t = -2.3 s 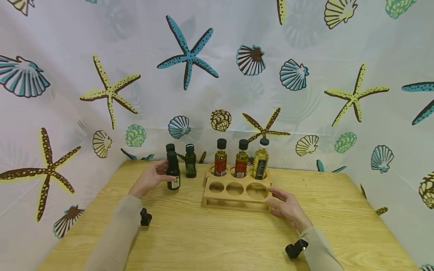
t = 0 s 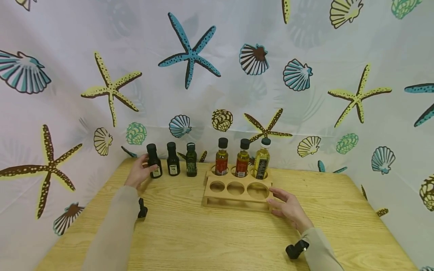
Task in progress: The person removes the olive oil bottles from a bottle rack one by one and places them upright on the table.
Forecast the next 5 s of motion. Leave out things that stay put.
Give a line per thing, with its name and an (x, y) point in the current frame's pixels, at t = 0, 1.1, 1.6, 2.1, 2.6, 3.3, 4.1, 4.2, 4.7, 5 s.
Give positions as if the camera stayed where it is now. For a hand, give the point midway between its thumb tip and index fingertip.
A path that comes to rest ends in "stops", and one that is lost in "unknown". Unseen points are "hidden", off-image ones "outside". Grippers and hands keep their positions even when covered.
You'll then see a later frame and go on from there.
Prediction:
left hand: (149, 156) (146, 155) (147, 160) (157, 159) (169, 159) (185, 161) (201, 159) (203, 158) (206, 155) (210, 154)

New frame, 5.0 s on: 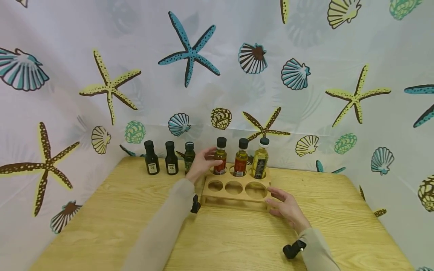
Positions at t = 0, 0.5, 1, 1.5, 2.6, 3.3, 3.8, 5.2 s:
olive oil bottle with red label: (220, 159) (220, 158) (219, 155) (213, 149) (192, 162) (185, 169) stops
left hand: (209, 152) (211, 153) (209, 149) (203, 142) (185, 154) (179, 160) stops

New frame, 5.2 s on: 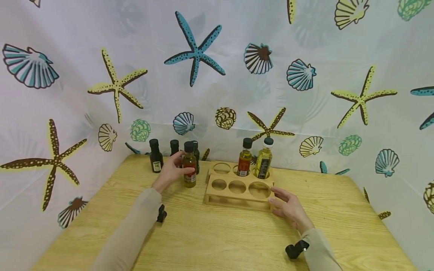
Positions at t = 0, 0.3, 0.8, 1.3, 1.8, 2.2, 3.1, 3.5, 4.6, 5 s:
left hand: (183, 157) (180, 154) (180, 154) (185, 158) (198, 161) (204, 161) (216, 160) (220, 156) (228, 152) (231, 152)

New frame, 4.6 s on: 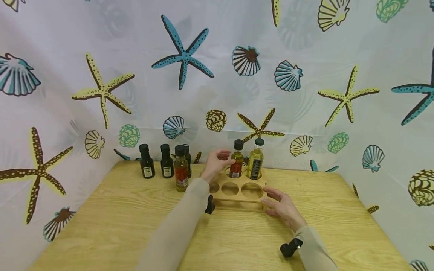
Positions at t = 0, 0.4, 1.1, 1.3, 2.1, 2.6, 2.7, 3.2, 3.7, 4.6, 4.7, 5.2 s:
olive oil bottle with red label: (237, 161) (237, 161) (237, 161) (236, 162) (233, 156) (230, 153) (229, 153) (223, 158) (221, 159) (211, 162) (209, 162) (200, 164)
left hand: (220, 154) (222, 154) (225, 155) (226, 155) (222, 149) (219, 146) (218, 146) (212, 149) (209, 150) (201, 152) (199, 152) (190, 154)

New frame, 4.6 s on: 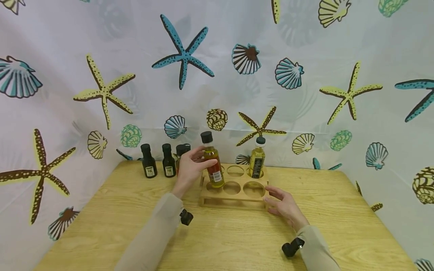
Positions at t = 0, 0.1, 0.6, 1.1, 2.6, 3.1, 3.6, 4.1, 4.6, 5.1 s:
olive oil bottle with red label: (212, 161) (210, 161) (201, 163) (196, 162) (169, 163) (164, 166) stops
left hand: (202, 151) (200, 152) (191, 153) (187, 153) (164, 152) (160, 157) (158, 159) stops

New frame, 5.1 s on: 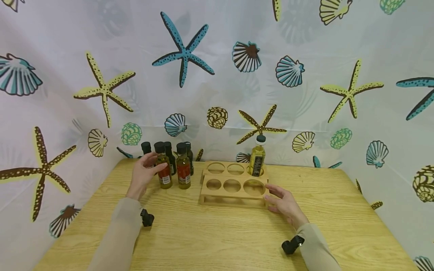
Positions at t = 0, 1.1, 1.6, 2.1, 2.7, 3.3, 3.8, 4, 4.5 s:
left hand: (156, 155) (162, 157) (173, 160) (184, 161) (197, 160) (207, 160) (215, 158) (217, 156) (226, 154)

